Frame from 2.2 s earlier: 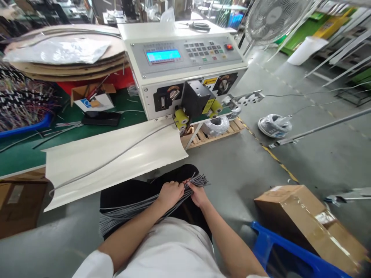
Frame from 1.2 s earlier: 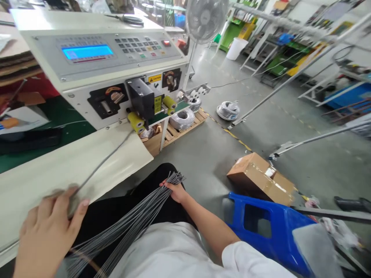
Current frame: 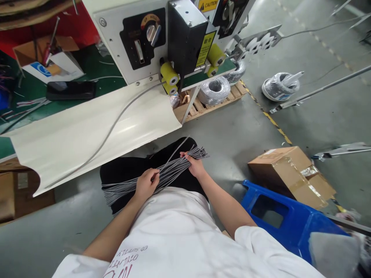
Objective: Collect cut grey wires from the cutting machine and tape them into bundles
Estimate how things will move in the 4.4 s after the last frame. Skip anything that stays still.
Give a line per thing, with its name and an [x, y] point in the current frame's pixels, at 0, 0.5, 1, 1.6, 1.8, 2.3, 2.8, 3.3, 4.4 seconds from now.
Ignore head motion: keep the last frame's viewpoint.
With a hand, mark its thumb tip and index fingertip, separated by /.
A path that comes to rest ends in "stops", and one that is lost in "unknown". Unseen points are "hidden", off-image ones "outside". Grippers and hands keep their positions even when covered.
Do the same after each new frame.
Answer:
single grey wire: [106, 141] [106, 141] [106, 141] [117, 131] [122, 132] [141, 183] [145, 186] [142, 182] [141, 181]
left hand: [157, 175]/[160, 173] [160, 178]/[162, 178] [158, 178]/[162, 173] [138, 135]/[123, 119] [145, 136]/[130, 121] [176, 176]/[183, 174] [177, 172]/[177, 176] [176, 167]/[182, 175] [178, 168]/[184, 179]

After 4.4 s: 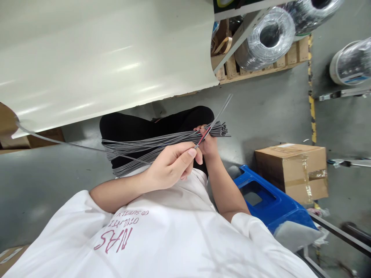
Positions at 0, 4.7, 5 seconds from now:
bundle of grey wires: [155, 145] hidden outside

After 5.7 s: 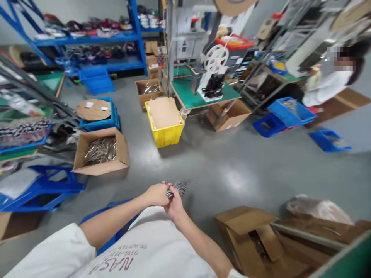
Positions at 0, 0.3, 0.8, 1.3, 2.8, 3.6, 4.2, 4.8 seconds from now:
bundle of grey wires: [176, 190] [162, 176] [188, 177] [211, 180] [260, 156] [179, 182] [242, 158] [196, 173]
left hand: [171, 201]/[173, 195] [173, 190]/[171, 184] [184, 186]/[183, 178] [149, 196]/[152, 193] unknown
right hand: [171, 187]/[170, 186] [174, 180]/[168, 177] [182, 175]/[179, 173] [201, 171]/[202, 170] [213, 159]/[214, 160] [199, 168]/[202, 167] [212, 160]/[214, 160] [209, 162]/[211, 161]

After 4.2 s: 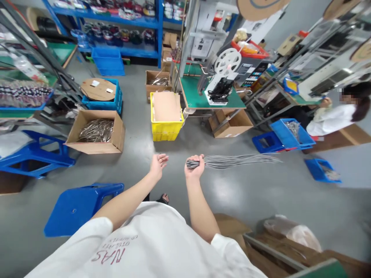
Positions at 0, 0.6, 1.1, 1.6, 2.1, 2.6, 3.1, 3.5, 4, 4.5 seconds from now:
bundle of grey wires: [226, 161] [181, 168] [168, 171] [220, 155] [189, 158] [157, 170] [213, 154] [215, 153] [144, 170] [191, 154]
left hand: [160, 155]/[167, 155] [133, 168]/[140, 166] [139, 165]/[144, 163] [158, 150]/[166, 149] [141, 161]/[148, 158] [130, 166]/[134, 163] [152, 152]/[158, 152] [161, 148]/[166, 146] [112, 174]/[119, 171] [139, 158]/[145, 157]
right hand: [198, 158]/[200, 158] [196, 160]/[198, 160] [192, 160]/[194, 161] [191, 153]/[194, 152] [194, 154]/[196, 153] [185, 158]/[187, 156] [194, 149]/[197, 149] [190, 152]/[192, 152] [175, 159]/[177, 156] [195, 149]/[198, 150]

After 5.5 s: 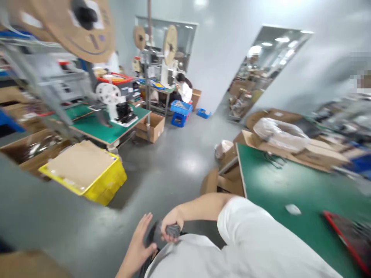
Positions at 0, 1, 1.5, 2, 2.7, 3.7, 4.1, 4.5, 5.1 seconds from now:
bundle of grey wires: [162, 233] [242, 197] [265, 177] [266, 180] [265, 191] [266, 191] [266, 191] [265, 189] [268, 189]
right hand: [161, 236]/[159, 232] [292, 225]/[303, 237] [314, 241]/[305, 236] [300, 221]/[296, 222] [292, 241]/[288, 240] [266, 190]/[263, 191] [265, 190]/[263, 191] stops

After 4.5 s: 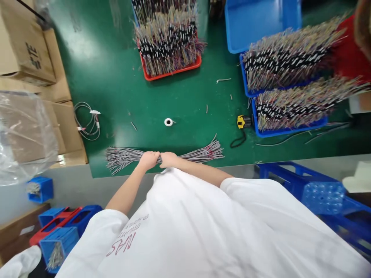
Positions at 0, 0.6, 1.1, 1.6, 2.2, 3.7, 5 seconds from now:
white tape roll: [169, 122] [169, 122] [135, 158] [154, 164] [157, 165] [157, 153] [163, 145]
left hand: [157, 160]/[158, 158] [171, 130]/[168, 117] [135, 156]/[132, 152] [155, 161]/[155, 160] [154, 164]/[157, 163] [155, 155]/[158, 155] [171, 147]/[169, 143]

